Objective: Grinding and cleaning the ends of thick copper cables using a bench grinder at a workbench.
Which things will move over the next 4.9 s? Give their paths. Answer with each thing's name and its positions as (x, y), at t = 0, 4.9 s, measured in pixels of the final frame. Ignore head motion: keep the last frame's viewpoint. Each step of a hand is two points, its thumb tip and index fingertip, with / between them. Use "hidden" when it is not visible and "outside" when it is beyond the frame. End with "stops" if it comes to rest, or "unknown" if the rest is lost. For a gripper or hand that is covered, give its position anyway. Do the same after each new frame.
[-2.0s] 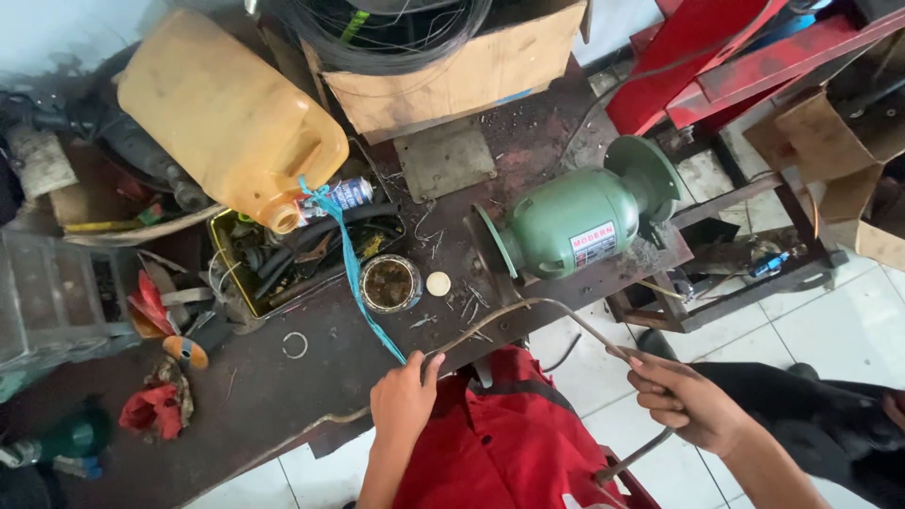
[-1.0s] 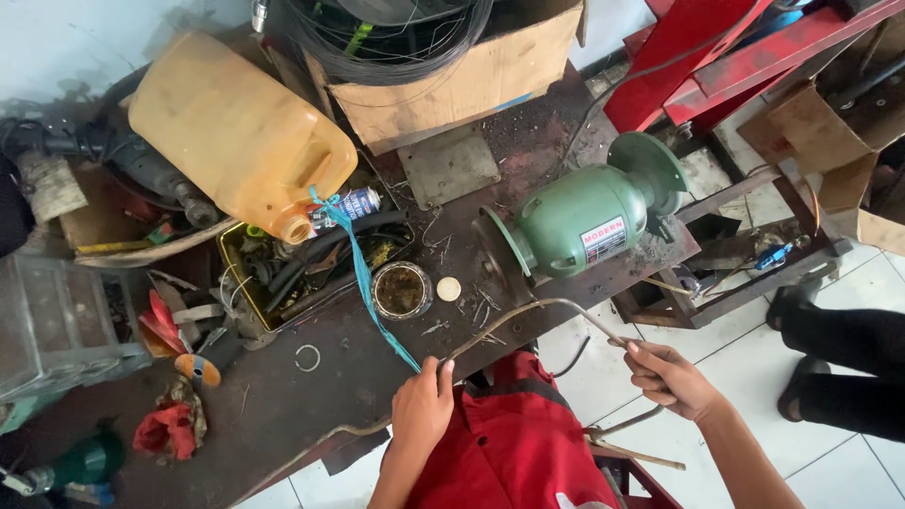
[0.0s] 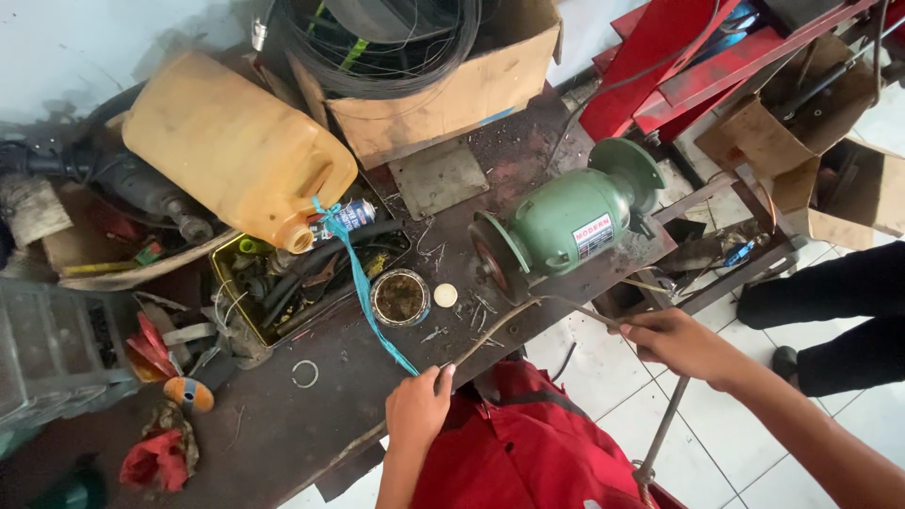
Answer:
long bent metal cable with braided copper end: (489, 332) (349, 440)
left hand: (450, 368)/(436, 389) outside
right hand: (620, 326)/(611, 335) (600, 284)/(607, 288)

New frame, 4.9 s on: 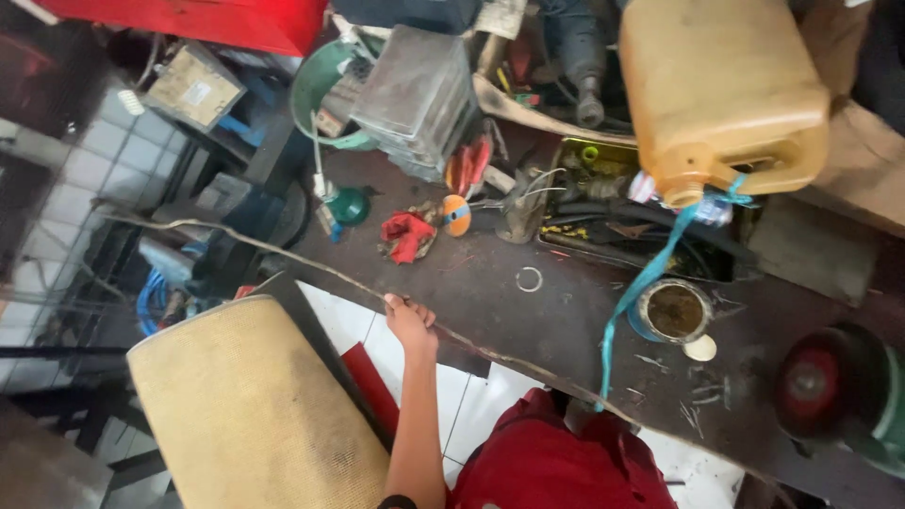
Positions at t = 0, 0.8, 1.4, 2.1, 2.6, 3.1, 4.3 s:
long bent metal cable with braided copper end: (488, 353) (658, 410) (656, 417) (668, 414) (667, 417) (664, 413) (668, 410)
left hand: (378, 308)/(395, 312) (355, 288)/(370, 299) (356, 307)/(357, 286) (351, 287)/(363, 276) (348, 295)/(367, 271) (375, 301)/(381, 291) (338, 301)/(360, 302)
right hand: (832, 502)/outside outside outside outside outside outside outside

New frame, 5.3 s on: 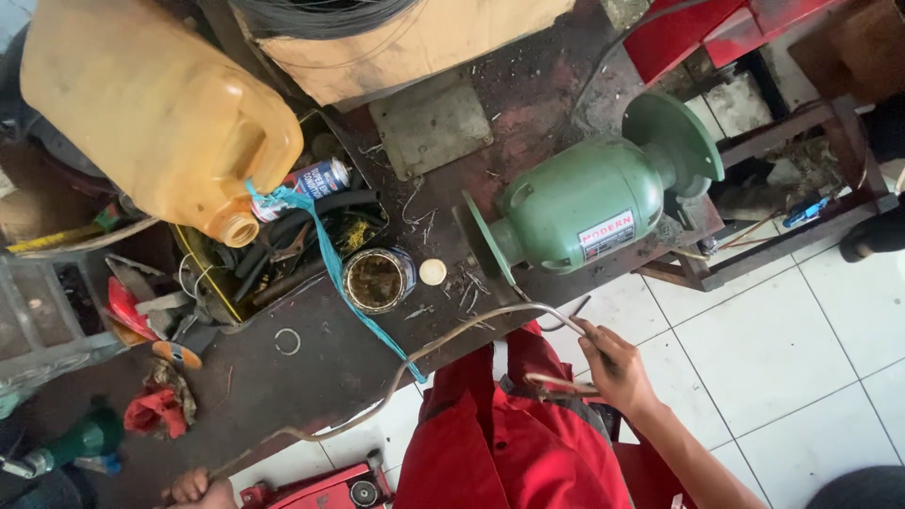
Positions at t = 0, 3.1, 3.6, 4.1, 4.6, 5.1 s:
long bent metal cable with braided copper end: (455, 332) (455, 330) (422, 371) (424, 385) (437, 361) (437, 360)
right hand: (584, 343)/(578, 321) (685, 462)/(658, 413) (682, 471)/(649, 443) (599, 323)/(572, 303) (465, 167)/(462, 142) (443, 154)/(457, 127)

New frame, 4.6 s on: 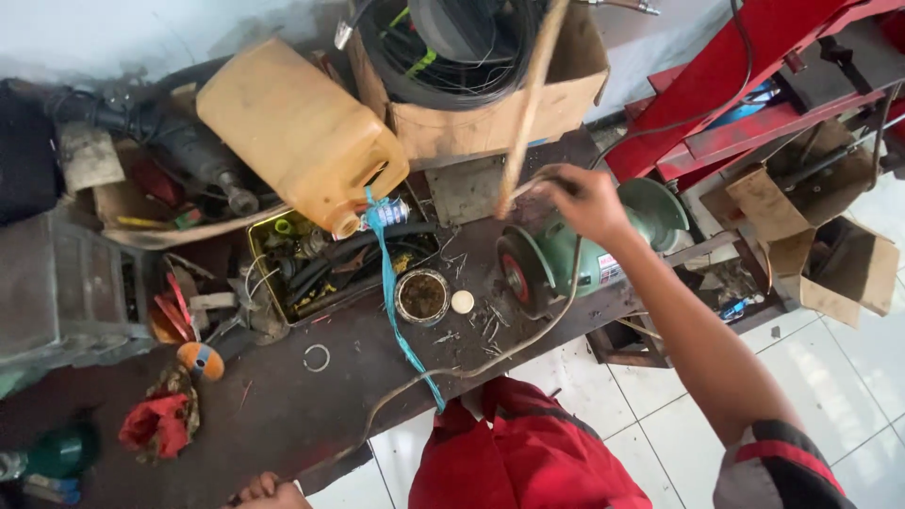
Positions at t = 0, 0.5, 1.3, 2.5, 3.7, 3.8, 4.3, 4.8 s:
long bent metal cable with braided copper end: (474, 373) (473, 374) (396, 416) (464, 369) stops
left hand: outside/(242, 494) (262, 489)/(284, 487) outside (252, 495)/(277, 478) (244, 507)/(272, 489) stops
right hand: (543, 186)/(541, 171) (525, 180)/(532, 167) (442, 205)/(447, 191) (501, 193)/(509, 180) (482, 186)/(495, 184) (483, 184)/(494, 180) (486, 180)/(505, 176) (485, 193)/(501, 189)

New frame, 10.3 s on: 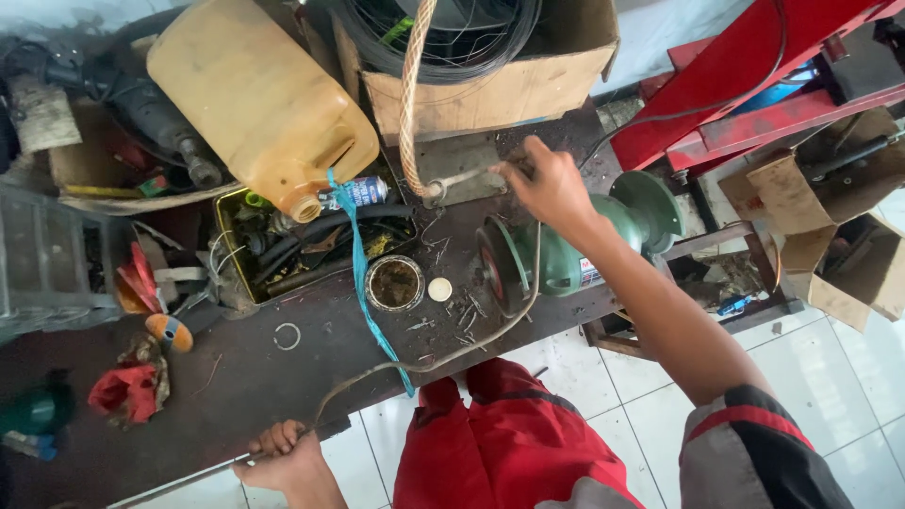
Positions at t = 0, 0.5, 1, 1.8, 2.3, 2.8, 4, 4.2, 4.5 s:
long bent metal cable with braided copper end: (450, 358) (457, 350) (448, 349) (463, 351) (464, 341) (477, 339) (491, 333) (492, 333) (500, 329)
left hand: (229, 473)/(260, 455) (252, 445)/(280, 435) (250, 438)/(279, 418) (253, 402)/(285, 406) (225, 406)/(261, 406) (236, 409)/(267, 410) (269, 393)/(280, 403) (271, 392)/(283, 402) (282, 384)/(296, 392)
right hand: (497, 170)/(522, 169) (558, 181)/(563, 171) (599, 200)/(610, 191) (701, 394)/(674, 381) (654, 431)/(637, 404) (636, 391)/(616, 396) (606, 327)/(599, 349) (610, 330)/(604, 351) (622, 330)/(613, 346)

